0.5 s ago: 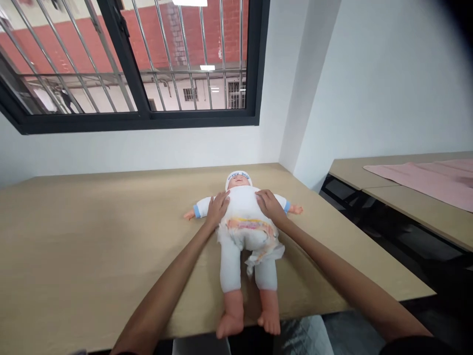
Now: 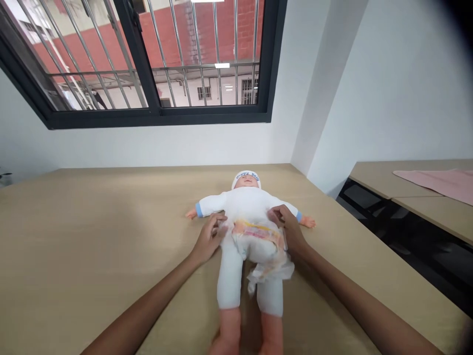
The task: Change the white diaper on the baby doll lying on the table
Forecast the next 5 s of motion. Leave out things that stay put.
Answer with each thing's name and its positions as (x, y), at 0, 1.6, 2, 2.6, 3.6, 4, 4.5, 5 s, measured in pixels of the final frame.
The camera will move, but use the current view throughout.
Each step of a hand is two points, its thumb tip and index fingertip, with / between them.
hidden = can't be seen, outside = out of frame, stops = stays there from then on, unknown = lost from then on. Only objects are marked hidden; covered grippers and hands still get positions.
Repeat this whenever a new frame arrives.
white diaper with colorful waistband: (255, 242) (251, 223) (257, 214) (250, 223) stops
left hand: (225, 226)/(228, 222) (236, 216)/(234, 214) (250, 209)/(240, 204) (239, 209)/(230, 207) (277, 237)/(279, 222) (277, 237)/(278, 222) (276, 236)/(278, 222) (283, 251)/(287, 235)
right hand: (272, 214)/(272, 217) (266, 234)/(265, 219) unknown

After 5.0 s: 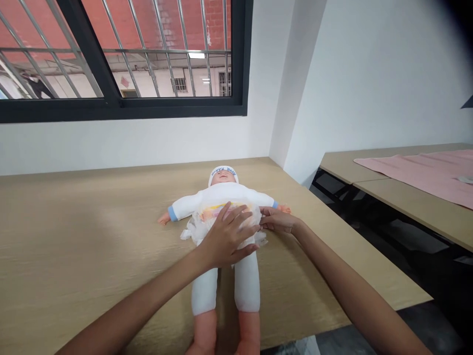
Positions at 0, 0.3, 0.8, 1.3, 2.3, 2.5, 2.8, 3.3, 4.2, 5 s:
left hand: (255, 246)/(260, 229) (264, 237)/(263, 240) (262, 224)/(264, 225) (259, 212)/(260, 210) (265, 217)/(266, 215) (275, 217)/(270, 216) (276, 218)/(272, 219) (273, 219)/(269, 220) (272, 218)/(267, 216) (267, 218)/(264, 215)
right hand: (258, 226)/(250, 218) (259, 225)/(250, 218) (264, 220)/(262, 219) (277, 222)/(271, 213) (281, 217)/(277, 210) (281, 216)/(277, 209) (279, 217)/(273, 210) (281, 216)/(275, 210) (281, 221)/(275, 211) (281, 222)/(280, 212)

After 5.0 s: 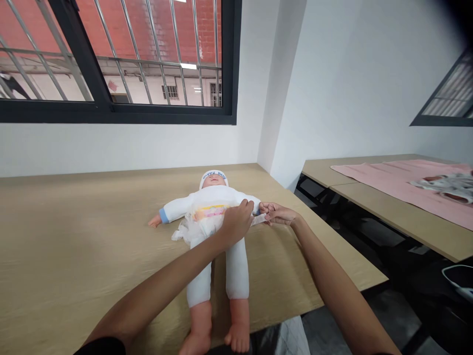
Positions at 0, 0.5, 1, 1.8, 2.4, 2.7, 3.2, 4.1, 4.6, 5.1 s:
right hand: (266, 219)/(266, 210) (266, 219)/(266, 211) (264, 215)/(262, 208) (261, 220)/(254, 211) (259, 216)/(255, 209) (258, 214)/(253, 208) (258, 214)/(252, 208) (258, 216)/(252, 209) (258, 216)/(253, 210) (252, 207)/(249, 204)

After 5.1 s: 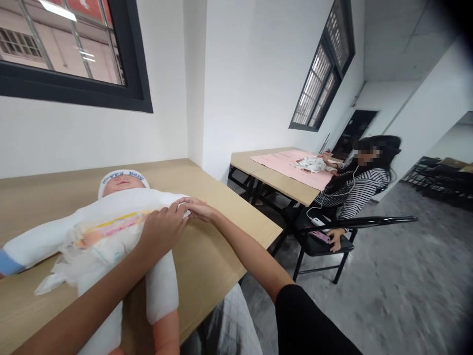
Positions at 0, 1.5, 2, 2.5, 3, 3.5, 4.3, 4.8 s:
white diaper with colorful waistband: (115, 245) (128, 247) (124, 247) (125, 241) (117, 241) (116, 242) (125, 240) (123, 241)
left hand: (186, 216)/(183, 211) (160, 228)/(164, 223) (156, 231)/(163, 226) (171, 220)/(166, 222) (176, 223)/(174, 219) (177, 222)/(174, 222) (178, 224)/(177, 223) (182, 227)/(181, 226)
right hand: (178, 208)/(175, 206) (173, 206)/(171, 198) (172, 201)/(176, 191) (174, 198)/(177, 192) (173, 199)/(177, 192) (175, 200)/(177, 193) (171, 199)/(177, 190) (163, 204)/(157, 201)

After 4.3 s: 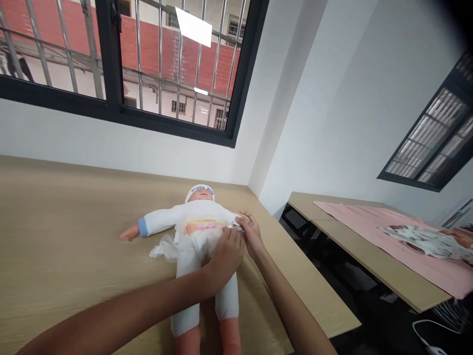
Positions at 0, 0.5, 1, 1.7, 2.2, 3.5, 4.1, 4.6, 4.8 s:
baby doll in white outfit: (202, 237) (202, 237) (202, 237) (201, 233) (217, 232) (231, 229) stops
white diaper with colorful waistband: (203, 239) (203, 238) (203, 239) (203, 241) (217, 237) (230, 232) stops
left hand: (237, 243)/(235, 242) (239, 248)/(238, 246) (238, 246)/(237, 244) (216, 216)/(212, 211) (220, 223)/(214, 209) (199, 231)/(199, 224) (197, 222)/(203, 212) (196, 225)/(205, 214) (204, 219)/(203, 215)
right hand: (238, 218)/(242, 212) (233, 221)/(227, 216) (241, 219)/(240, 220) (253, 224)/(251, 225) (263, 222)/(262, 224) (273, 223)/(275, 226) (266, 213)/(271, 209) (197, 233)/(201, 228) (200, 225)/(201, 226)

